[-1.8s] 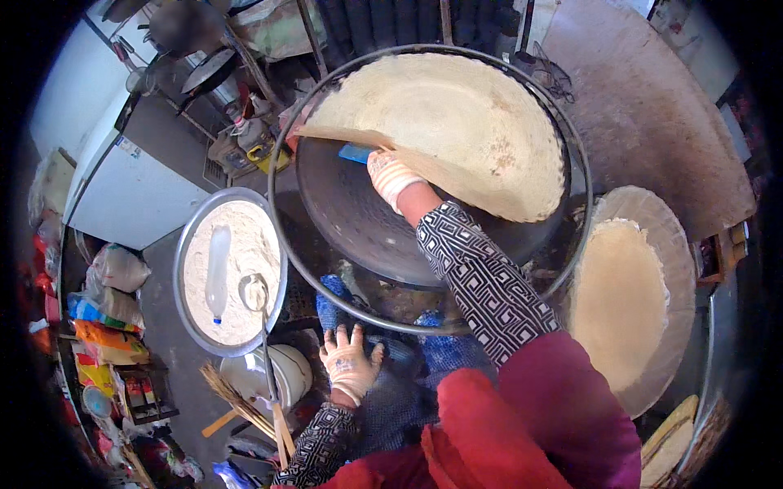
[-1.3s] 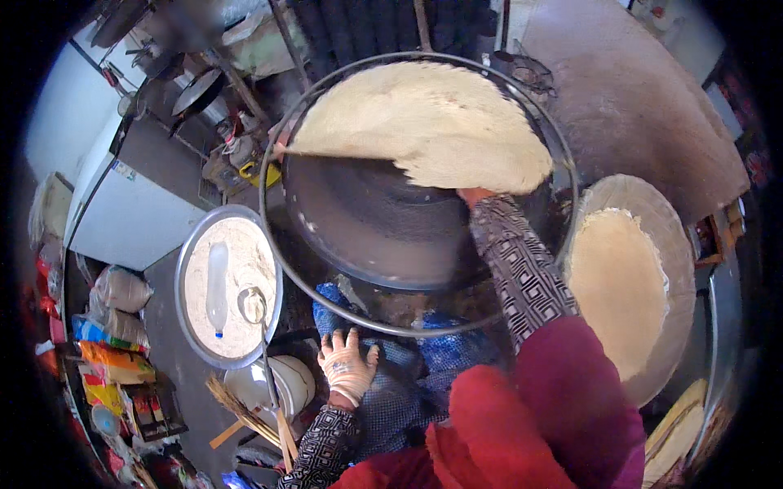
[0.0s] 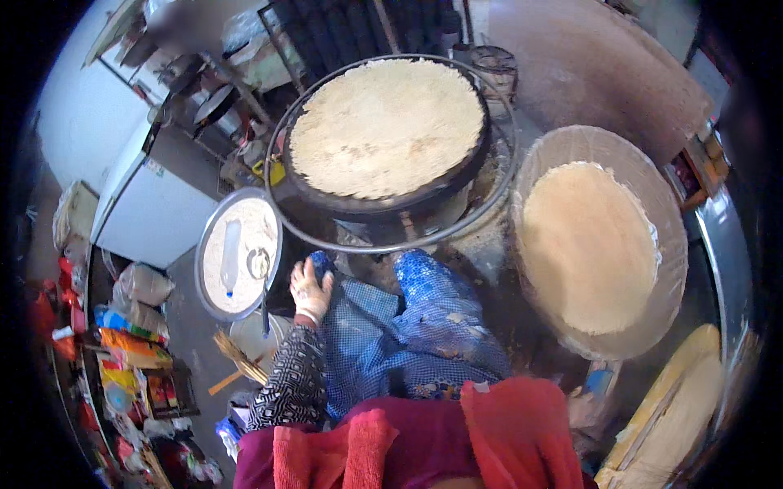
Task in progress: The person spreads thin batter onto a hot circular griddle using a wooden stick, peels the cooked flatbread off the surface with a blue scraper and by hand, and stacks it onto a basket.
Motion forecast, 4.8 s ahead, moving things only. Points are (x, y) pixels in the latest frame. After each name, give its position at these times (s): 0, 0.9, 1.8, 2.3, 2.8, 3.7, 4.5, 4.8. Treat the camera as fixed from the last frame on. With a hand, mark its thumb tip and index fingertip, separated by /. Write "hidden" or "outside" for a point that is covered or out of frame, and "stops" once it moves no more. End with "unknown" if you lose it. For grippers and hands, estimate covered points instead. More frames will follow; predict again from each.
large thin cooked flatbread: (385, 128) (382, 134) (371, 114) (351, 134) (354, 134) (400, 135) (644, 171) (615, 221)
round black griddle with ring handle: (387, 141) (383, 145) (377, 141) (363, 143) (370, 145) (396, 143) stops
left hand: (331, 278)/(309, 258) (336, 254)/(337, 252) (339, 254)/(338, 250) (430, 283)/(425, 263) (352, 248)/(341, 244) (395, 226)/(385, 201) (359, 256)/(355, 252) (342, 254)/(340, 251)
right hand: (576, 387)/(590, 387) (469, 148)/(477, 154) (461, 133)/(469, 140) (355, 211)/(368, 187) (371, 197)/(367, 182) (459, 209)/(457, 209) (670, 90)/(678, 91) (568, 217)/(571, 209)

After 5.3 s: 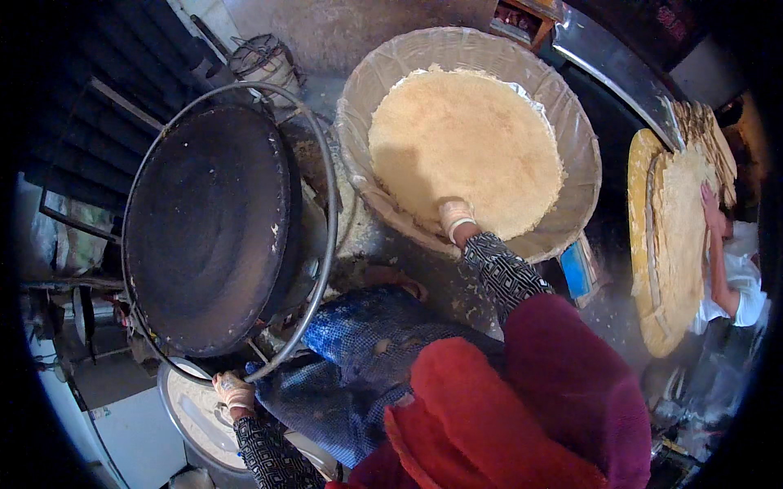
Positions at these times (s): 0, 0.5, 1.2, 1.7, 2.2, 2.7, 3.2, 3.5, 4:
round black griddle with ring handle: (210, 229) (206, 248) (201, 233) stops
long wooden spreading stick: (330, 481) (330, 481) (330, 481) (297, 483) (233, 462) (245, 287) (301, 239) (300, 247) (291, 249)
metal ladle with blue handle: (252, 431) (252, 431) (252, 431) (252, 431) (261, 442) (256, 417) (206, 379) (241, 399) (256, 433)
lump of pale dough: hidden hidden hidden hidden hidden hidden hidden (209, 400) (220, 449)
left hand: (246, 381)/(243, 375) (349, 330)/(327, 324) (363, 488)/(367, 477) (362, 475)/(356, 471) (293, 467)/(282, 472) (266, 427)/(272, 425) (226, 398)/(225, 398) (273, 417)/(258, 417) (259, 446)/(269, 449)
right hand: (438, 219)/(443, 214) (402, 203)/(405, 200) (352, 488)/outside (293, 488)/(290, 484) (324, 471)/(320, 461) (364, 356)/(364, 351) (387, 324)/(390, 319) (380, 327)/(384, 320) (368, 337)/(373, 330)

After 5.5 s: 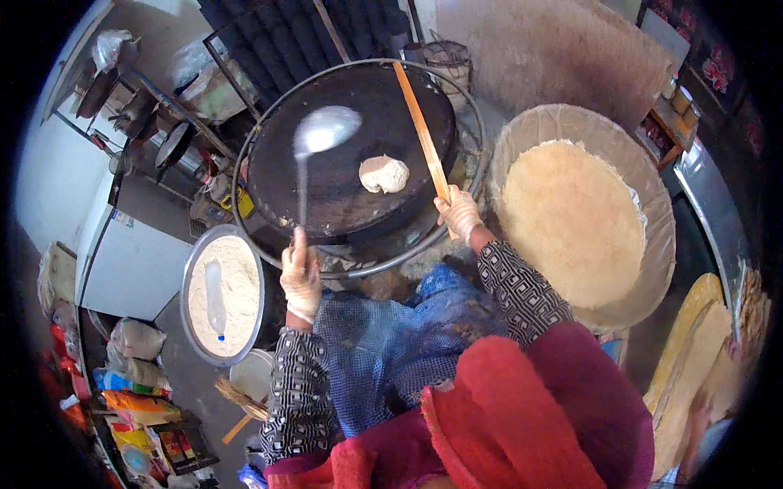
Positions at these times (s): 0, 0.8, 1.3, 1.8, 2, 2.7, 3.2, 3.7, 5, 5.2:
long wooden spreading stick: (422, 134) (344, 224) (363, 190) (380, 170) (404, 157) (383, 171) (410, 148) (411, 152) (395, 152) (413, 143)
metal ladle with blue handle: (303, 177) (246, 326) (252, 340) stops
lump of pale dough: (383, 175) (383, 175) (383, 175) (392, 168) (400, 162) (397, 159) (407, 152) (403, 156) (398, 154) (407, 146)
left hand: (309, 257)/(298, 230) (275, 349)/(255, 332) (374, 288)/(354, 265) (391, 282)/(373, 256) (393, 281)/(375, 255) (374, 283)/(353, 262) (349, 280)/(328, 263) (391, 278)/(368, 257) (331, 281)/(318, 265) (361, 279)/(342, 260)
right hand: (436, 201)/(443, 198) (410, 251)/(423, 248) (421, 226)/(432, 224) (443, 210)/(455, 208) (455, 203)/(467, 202) (457, 198)/(470, 194) (466, 191)/(477, 186) (471, 192)/(482, 187) (461, 195)/(474, 189) (468, 185)/(480, 178)

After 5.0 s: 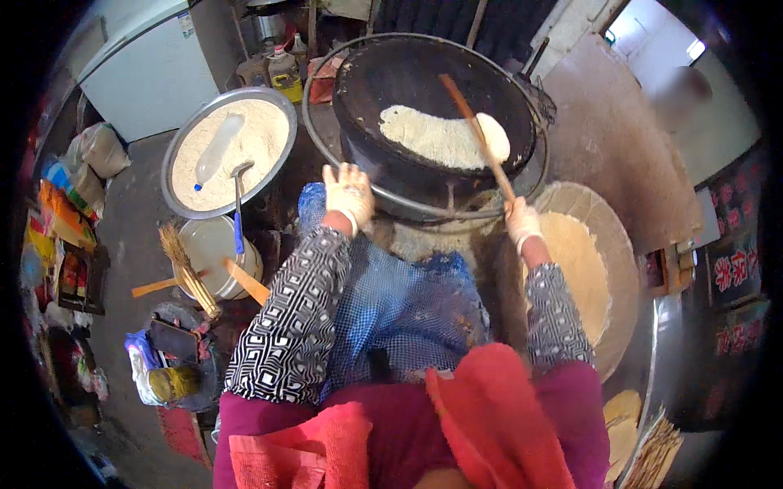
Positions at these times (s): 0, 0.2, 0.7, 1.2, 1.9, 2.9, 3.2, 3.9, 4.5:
long wooden spreading stick: (480, 137) (496, 141) (502, 146) (489, 147) (484, 138) (483, 150) (496, 147) stops
left hand: (366, 194)/(360, 174) (392, 210)/(387, 184) (370, 190)/(364, 169) (409, 209)/(401, 179) (377, 212)/(369, 182) (391, 213)/(391, 189) (382, 202)/(381, 182) (407, 221)/(407, 195) (377, 199)/(373, 176)
right hand: (506, 204)/(516, 207) (514, 200)/(524, 203) (523, 205)/(532, 208) (517, 212)/(524, 213) (502, 199)/(507, 203) (509, 217)/(516, 220) (521, 208)/(530, 209) (517, 204)/(526, 205) (518, 202)/(524, 204)

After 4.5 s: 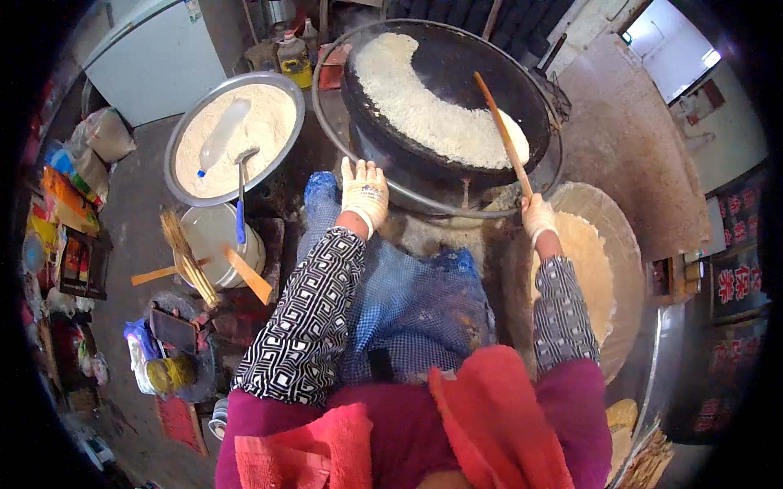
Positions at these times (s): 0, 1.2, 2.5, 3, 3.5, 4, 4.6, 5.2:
long wooden spreading stick: (504, 134) (493, 134) (475, 143) (497, 126) (506, 133) (499, 137) (509, 143) (508, 145)
left hand: (379, 192)/(376, 167) (396, 207)/(399, 183) (404, 209)/(405, 184) (376, 193)/(374, 168) (415, 206)/(416, 187) (384, 191)/(382, 171) (354, 175)/(352, 152) (422, 226)/(418, 194)
right hand: (525, 198)/(531, 201) (515, 199)/(522, 203) (512, 208)/(520, 207) (519, 192)/(528, 195) (527, 194)/(535, 197) (526, 202)/(532, 207) (528, 211)/(537, 211) (527, 211)/(534, 214)

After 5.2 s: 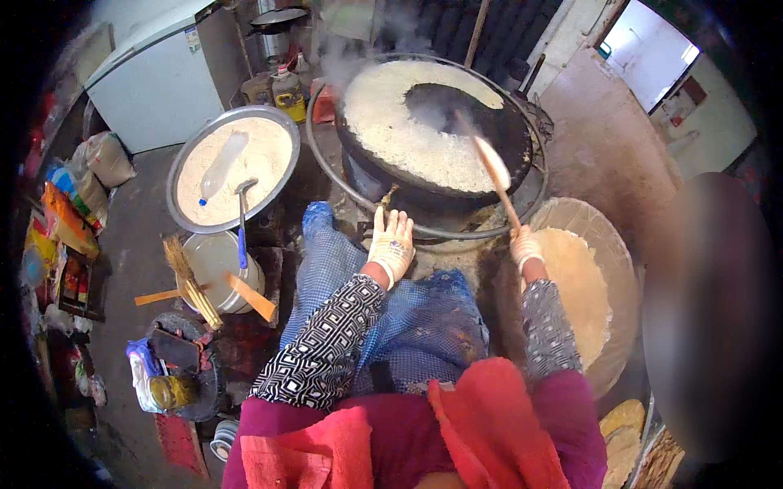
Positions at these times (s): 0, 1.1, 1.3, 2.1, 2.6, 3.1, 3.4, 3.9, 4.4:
round black griddle with ring handle: (434, 128) (431, 135) (423, 144) (435, 164) (429, 144) (420, 137) (419, 135) stops
long wooden spreading stick: (489, 169) (457, 169) (488, 164) (497, 169) (482, 163) (475, 154) (476, 153) (488, 158) (474, 163)
left hand: (412, 248)/(408, 219) (394, 219)/(387, 200) (408, 239)/(406, 217) (378, 221)/(372, 199) (398, 225)/(390, 210) (387, 227)/(387, 207) (373, 217)/(371, 200) (400, 225)/(400, 208) (364, 207)/(361, 192)
right hand: (511, 229)/(518, 232) (503, 227)/(510, 230) (509, 217)/(518, 220) (514, 220)/(524, 223) (509, 220)/(518, 224) (505, 213)/(514, 214) (504, 214)/(513, 215) (510, 213)/(520, 215) (499, 226)/(508, 229)

